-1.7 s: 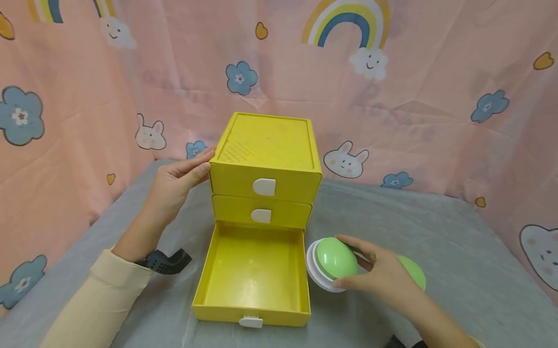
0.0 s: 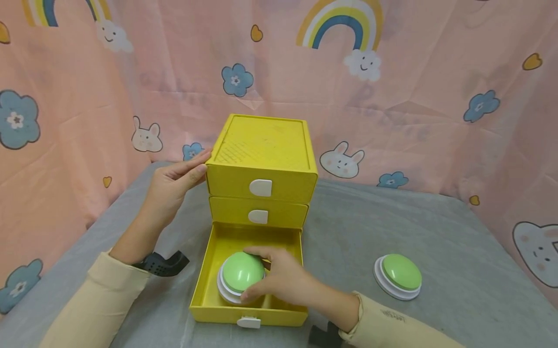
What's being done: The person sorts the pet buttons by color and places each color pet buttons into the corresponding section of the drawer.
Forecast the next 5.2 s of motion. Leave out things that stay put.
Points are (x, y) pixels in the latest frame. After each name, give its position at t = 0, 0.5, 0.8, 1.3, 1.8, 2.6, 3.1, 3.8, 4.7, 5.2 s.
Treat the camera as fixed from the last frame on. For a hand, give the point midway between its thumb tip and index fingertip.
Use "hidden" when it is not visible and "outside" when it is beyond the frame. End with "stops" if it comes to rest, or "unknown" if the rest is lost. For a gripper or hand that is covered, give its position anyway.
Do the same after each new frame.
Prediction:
right hand: (250, 270) (242, 277) (239, 279) (247, 274) (295, 265) (397, 254) (414, 258) (410, 264) (407, 265) (401, 264)

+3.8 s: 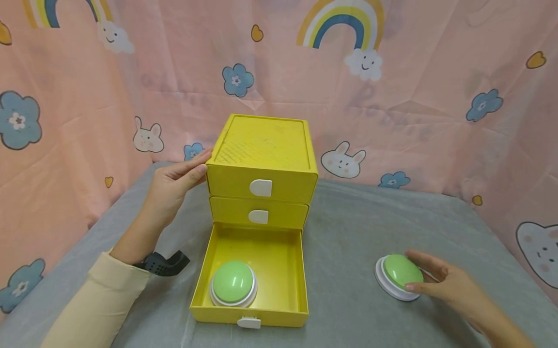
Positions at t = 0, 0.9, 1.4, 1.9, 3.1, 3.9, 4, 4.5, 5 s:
green pet button with white base: (400, 276) (399, 276) (392, 274) (357, 265) (289, 254) (275, 255) stops
right hand: (412, 264) (409, 266) (403, 264) (368, 256) (301, 246) (286, 249) (285, 249) (282, 250) (280, 252)

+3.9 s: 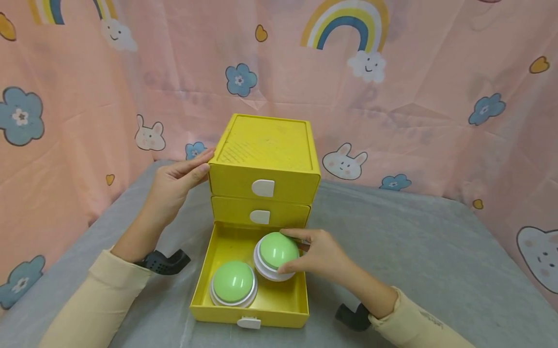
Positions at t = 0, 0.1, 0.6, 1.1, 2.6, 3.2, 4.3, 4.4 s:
right hand: (287, 250) (286, 250) (283, 251) (281, 253) (279, 258) (278, 312) (268, 346) (266, 341)

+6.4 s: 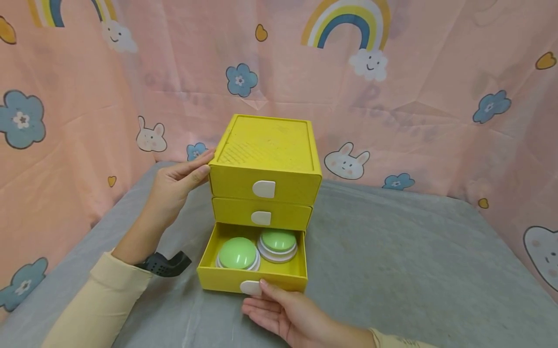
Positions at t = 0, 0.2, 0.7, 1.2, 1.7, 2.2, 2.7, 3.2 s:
yellow drawer with white handle: (255, 262) (255, 258) (257, 250) (258, 243) (259, 239) stops
right hand: (263, 286) (264, 278) (267, 260) (269, 247) (270, 242) (272, 237) (273, 238) (302, 238)

